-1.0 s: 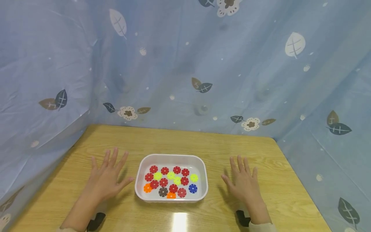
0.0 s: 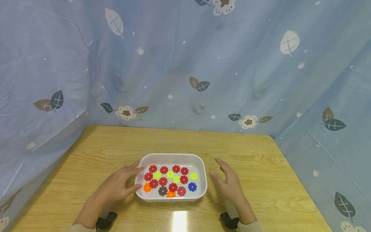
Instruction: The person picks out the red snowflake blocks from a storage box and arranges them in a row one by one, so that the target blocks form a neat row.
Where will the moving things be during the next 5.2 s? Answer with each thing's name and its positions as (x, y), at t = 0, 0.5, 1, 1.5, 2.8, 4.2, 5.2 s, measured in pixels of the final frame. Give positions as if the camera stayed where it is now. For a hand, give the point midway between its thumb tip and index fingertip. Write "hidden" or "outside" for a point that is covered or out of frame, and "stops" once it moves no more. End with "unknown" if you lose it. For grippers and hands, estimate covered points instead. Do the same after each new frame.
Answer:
red snowflake block: (184, 171) (184, 171) (184, 171) (184, 171) (184, 171) (181, 167) (212, 156)
right hand: (214, 167) (196, 164) (184, 161) (181, 164) (185, 172) (182, 168) (213, 157)

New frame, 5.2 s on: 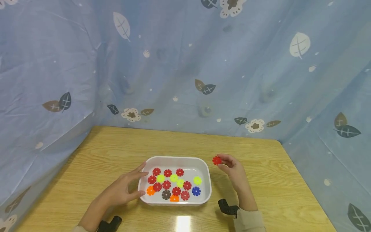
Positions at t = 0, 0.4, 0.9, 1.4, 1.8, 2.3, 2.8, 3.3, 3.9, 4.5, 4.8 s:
right hand: (218, 161) (222, 163) (221, 166) (222, 166) (222, 162) (210, 161) (194, 167) (185, 171) (183, 178) (187, 186) (188, 187)

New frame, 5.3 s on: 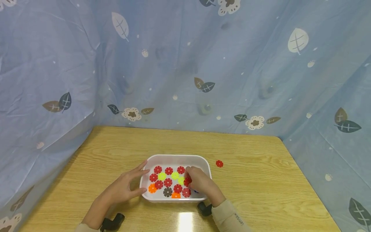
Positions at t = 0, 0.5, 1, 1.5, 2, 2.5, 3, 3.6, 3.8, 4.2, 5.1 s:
red snowflake block: (187, 182) (186, 180) (182, 175) (201, 161) (223, 155) (229, 157) (227, 162) stops
right hand: (188, 184) (185, 183) (184, 177) (203, 163) (225, 156) (231, 158) (230, 162) (230, 163) (231, 163) (231, 160) (202, 165)

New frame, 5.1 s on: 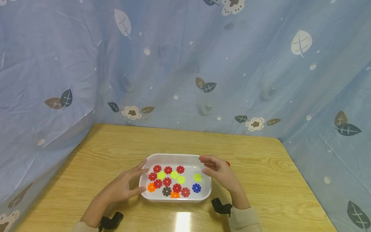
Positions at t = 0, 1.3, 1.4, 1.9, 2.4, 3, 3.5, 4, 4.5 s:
red snowflake block: (185, 192) (185, 192) (185, 192) (185, 192) (185, 193) (184, 193) (182, 188) (193, 175) (216, 160)
right hand: (202, 165) (186, 191) (186, 192) (186, 194) (186, 195) (185, 195) (183, 189) (194, 176) (218, 160)

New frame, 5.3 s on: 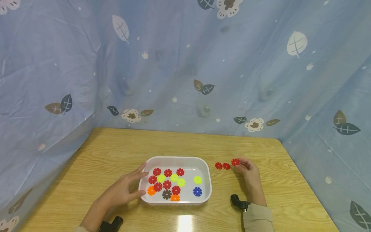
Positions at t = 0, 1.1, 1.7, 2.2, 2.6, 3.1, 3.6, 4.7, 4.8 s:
right hand: (238, 163) (237, 166) (237, 163) (225, 161) (210, 170) (181, 180) (175, 188) (177, 194) (177, 194)

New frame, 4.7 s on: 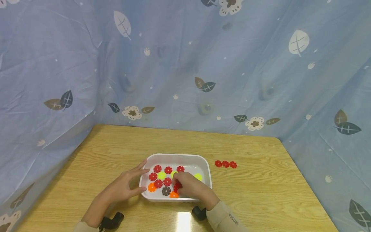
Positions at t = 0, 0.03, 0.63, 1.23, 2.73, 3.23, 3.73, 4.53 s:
red snowflake block: (177, 187) (177, 187) (177, 183) (180, 174) (240, 158) (241, 164) stops
right hand: (177, 191) (177, 191) (176, 186) (180, 174) (242, 158) (244, 163) (244, 165) (242, 162)

